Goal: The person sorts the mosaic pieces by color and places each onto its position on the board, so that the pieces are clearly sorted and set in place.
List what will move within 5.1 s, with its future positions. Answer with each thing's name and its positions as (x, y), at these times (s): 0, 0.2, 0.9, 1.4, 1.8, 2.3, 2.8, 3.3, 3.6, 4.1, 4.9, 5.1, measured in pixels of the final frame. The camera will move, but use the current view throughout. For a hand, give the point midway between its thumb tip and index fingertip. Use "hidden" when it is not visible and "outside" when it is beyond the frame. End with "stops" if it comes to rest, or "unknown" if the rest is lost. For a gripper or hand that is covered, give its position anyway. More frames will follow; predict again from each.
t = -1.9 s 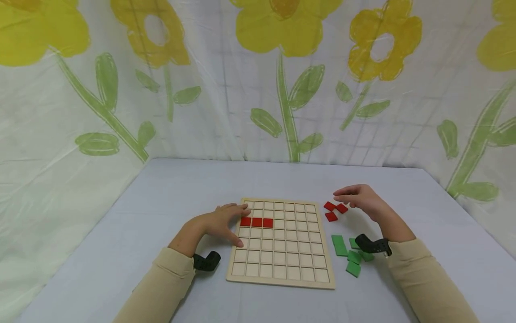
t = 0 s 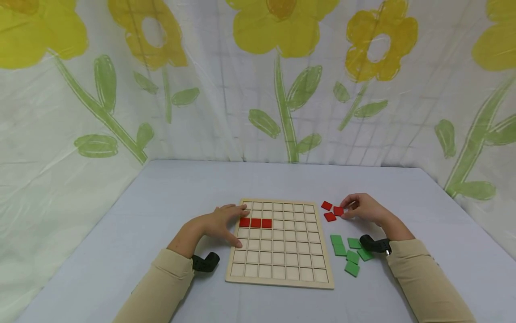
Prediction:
red square tile: (339, 211) (338, 210) (340, 210) (340, 210) (341, 210) (341, 209) (330, 205) (318, 203) (308, 203) (293, 207) (281, 217) (279, 219)
right hand: (337, 211) (338, 212) (339, 208) (339, 208) (339, 207) (339, 207) (329, 203) (316, 201) (307, 200) (293, 205) (280, 214) (278, 216)

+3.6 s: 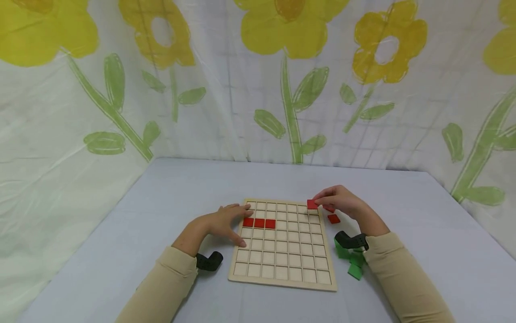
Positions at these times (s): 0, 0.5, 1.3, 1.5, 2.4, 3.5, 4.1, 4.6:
red square tile: (312, 205) (297, 208) (284, 218) (283, 219) (281, 224) stops
right hand: (311, 201) (297, 205) (284, 214) (282, 216) (280, 221) (280, 223) (289, 213) (301, 206)

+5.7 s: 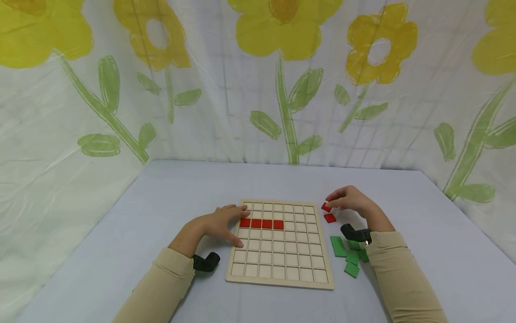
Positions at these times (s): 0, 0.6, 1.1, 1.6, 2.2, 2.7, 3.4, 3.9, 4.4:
red square tile: (327, 207) (326, 207) (326, 207) (326, 207) (326, 207) (325, 203) (320, 203) (314, 201) (306, 203)
right hand: (324, 202) (325, 206) (325, 208) (325, 208) (324, 206) (323, 201) (319, 200) (312, 198) (304, 200)

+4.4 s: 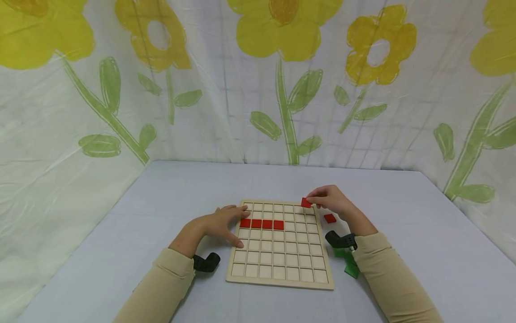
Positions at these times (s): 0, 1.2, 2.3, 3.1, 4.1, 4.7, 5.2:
red square tile: (306, 203) (291, 217) (290, 225) stops
right hand: (304, 200) (289, 213) (287, 223) (286, 224) (312, 210) (325, 215) (328, 217)

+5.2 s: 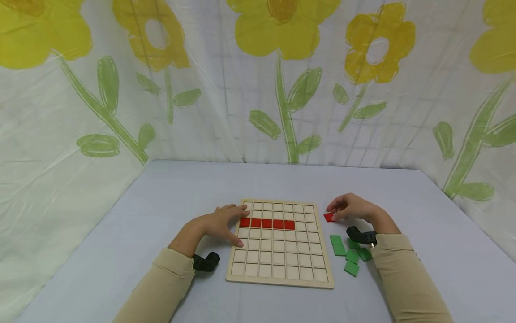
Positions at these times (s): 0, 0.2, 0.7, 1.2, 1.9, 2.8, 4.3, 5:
red square tile: (329, 217) (329, 217) (330, 216) (331, 217) (322, 213) (304, 220) (301, 226) (301, 226)
right hand: (327, 216) (327, 216) (328, 217) (329, 215) (319, 210) (301, 216) (297, 223) (312, 221)

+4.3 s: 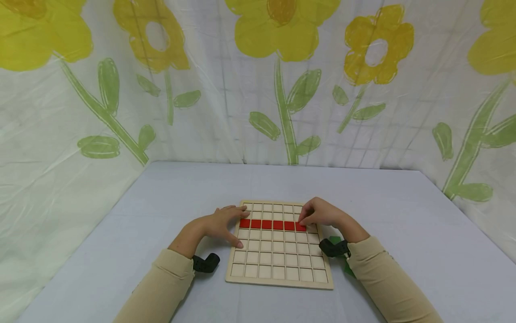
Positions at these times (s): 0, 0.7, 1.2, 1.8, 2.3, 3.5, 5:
green square tile: (364, 255) (364, 255) (364, 255) (364, 255) (365, 254) (367, 254) (316, 228)
right hand: (297, 224) (312, 222) (338, 234) (355, 246) (362, 253) (366, 251) (314, 225)

